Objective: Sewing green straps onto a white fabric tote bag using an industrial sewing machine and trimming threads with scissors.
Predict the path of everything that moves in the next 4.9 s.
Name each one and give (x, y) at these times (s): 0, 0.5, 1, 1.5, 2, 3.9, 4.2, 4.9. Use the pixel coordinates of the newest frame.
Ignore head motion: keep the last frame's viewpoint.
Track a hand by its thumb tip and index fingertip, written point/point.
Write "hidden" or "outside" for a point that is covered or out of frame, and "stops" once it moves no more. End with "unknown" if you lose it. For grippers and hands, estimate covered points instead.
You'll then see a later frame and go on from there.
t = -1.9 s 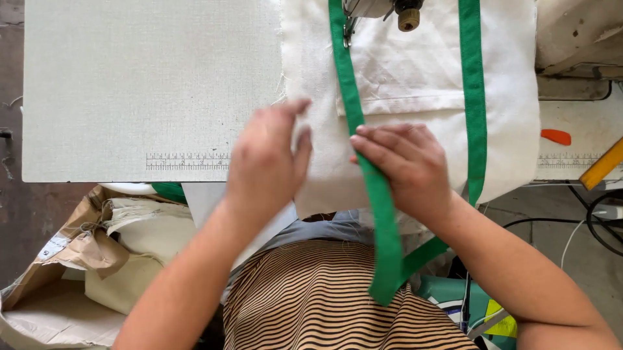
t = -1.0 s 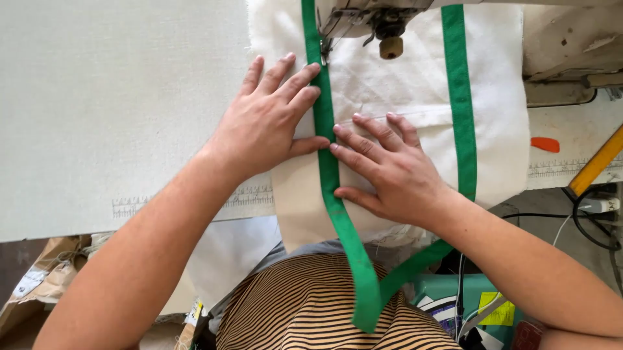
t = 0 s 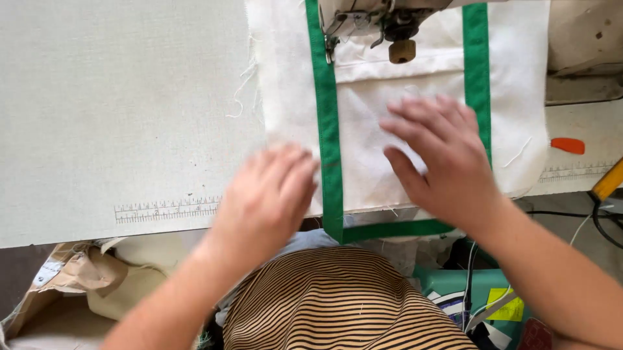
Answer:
white tote panel with green straps: (399, 73) (399, 84) (397, 79) (395, 73) (388, 66) (379, 63) (370, 67) (339, 60)
left hand: (316, 175)/(314, 150) (308, 213)/(315, 202) (333, 141)/(320, 90) (331, 144)/(316, 84) (325, 109)/(312, 51) (324, 66)/outside (321, 66)/outside unknown
right hand: (371, 156)/(371, 129) (352, 238)/(330, 221) (353, 240)/(335, 216) (331, 206)/(332, 156) (333, 184)/(334, 133) unknown

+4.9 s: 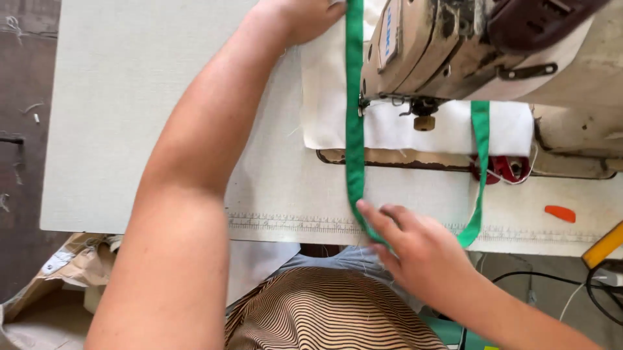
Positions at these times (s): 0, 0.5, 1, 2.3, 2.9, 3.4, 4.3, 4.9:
white tote panel with green straps: (380, 112) (290, 61) (289, 66) (253, 123) (285, 193) (282, 173) (288, 144) (288, 98)
right hand: (374, 245)/(363, 206) (391, 144)/(384, 126) (382, 143)/(372, 122) (563, 167)/(557, 150) (357, 221)/(359, 174) (356, 203)/(359, 154) (358, 245)/(359, 197) (360, 203)/(361, 157)

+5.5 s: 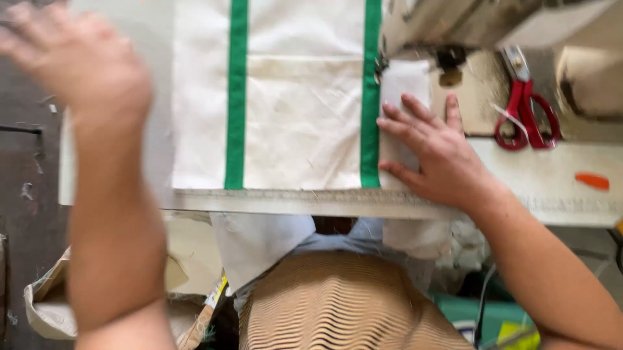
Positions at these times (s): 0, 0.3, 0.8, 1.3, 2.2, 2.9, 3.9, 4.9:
white tote panel with green straps: (304, 68) (302, 84) (297, 96) (297, 96) (297, 96) (297, 96) (308, 59) (303, 8)
red-handled scissors: (522, 95) (522, 95) (519, 96) (547, 159) (424, 227) (526, 154) (530, 119) (530, 119)
plain white fabric panel: (261, 241) (261, 241) (261, 241) (261, 241) (245, 242) (267, 245) stops
left hand: (121, 41)/(82, 22) (338, 163)/(344, 137) (355, 200)/(347, 201) (360, 243)/(336, 223) (311, 257)/(288, 255) (348, 169)/(343, 149) (374, 171)/(368, 102) (378, 86)/(380, 19)
right hand: (379, 168)/(375, 120) (389, 198)/(383, 173) (525, 128)/(549, 109) (531, 191)/(560, 203) (438, 255)/(467, 244) (503, 191)/(544, 204) (389, 190)/(380, 168) (392, 117)/(381, 92)

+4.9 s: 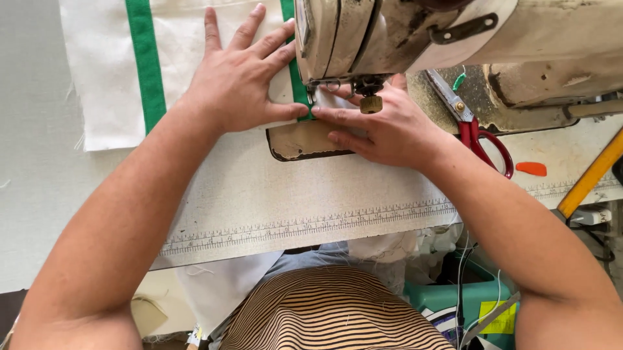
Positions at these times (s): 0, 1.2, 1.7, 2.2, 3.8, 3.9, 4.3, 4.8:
white tote panel with green straps: (209, 44) (201, 6) (212, 13) (215, 43) stops
plain white fabric panel: (224, 282) (224, 282) (224, 282) (224, 282) outside outside outside (275, 286)
left hand: (311, 110)/(303, 38) (302, 42)/outside (304, 40)/outside outside/(230, 300) outside unknown

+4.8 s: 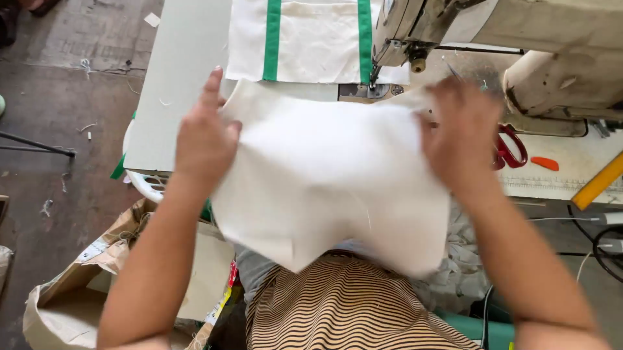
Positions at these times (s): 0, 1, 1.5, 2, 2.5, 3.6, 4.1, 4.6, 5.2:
plain white fabric panel: (331, 170) (322, 152) (316, 143) (324, 144) (323, 143) (326, 144) (320, 143) stops
left hand: (234, 129)/(214, 70) (289, 132)/(264, 98) (293, 130)/(272, 95) (296, 129)/(274, 90) (296, 123)/(269, 75) (295, 108)/(282, 75) (80, 188)/(67, 179) (237, 194)/(242, 196) (228, 220)/(240, 221)
right hand: (417, 112)/(427, 89) (377, 130)/(399, 94) (376, 131)/(390, 92) (378, 124)/(390, 86) (378, 126)/(392, 87) (393, 129)/(399, 102) (443, 158)/(450, 140) (618, 168)/(618, 165) (549, 169)/(559, 166)

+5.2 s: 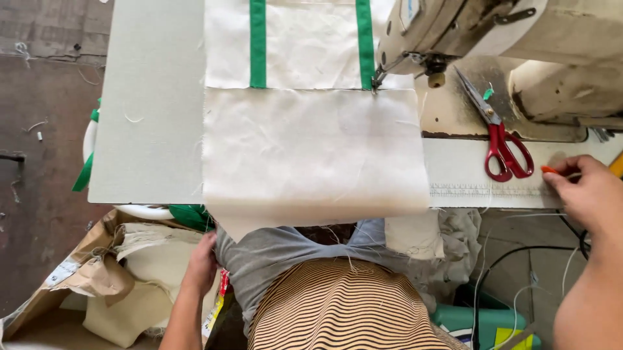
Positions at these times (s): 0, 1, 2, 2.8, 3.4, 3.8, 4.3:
orange tailor's chalk: (551, 171) (328, 113) (244, 91) (237, 95) (371, 140) (576, 170) (324, 120)
left hand: (216, 234)/(229, 234) (236, 133)/(235, 122) (243, 107)/(242, 83) (242, 104)/(241, 85) (245, 107)/(244, 84) (249, 108)/(250, 88) (245, 107)/(248, 77)
right hand: (550, 171)/(559, 168) (331, 110)/(328, 97) (254, 84)/(249, 78) (252, 91)/(249, 82) (369, 133)/(387, 133) (581, 158)/(571, 172) (313, 111)/(326, 106)

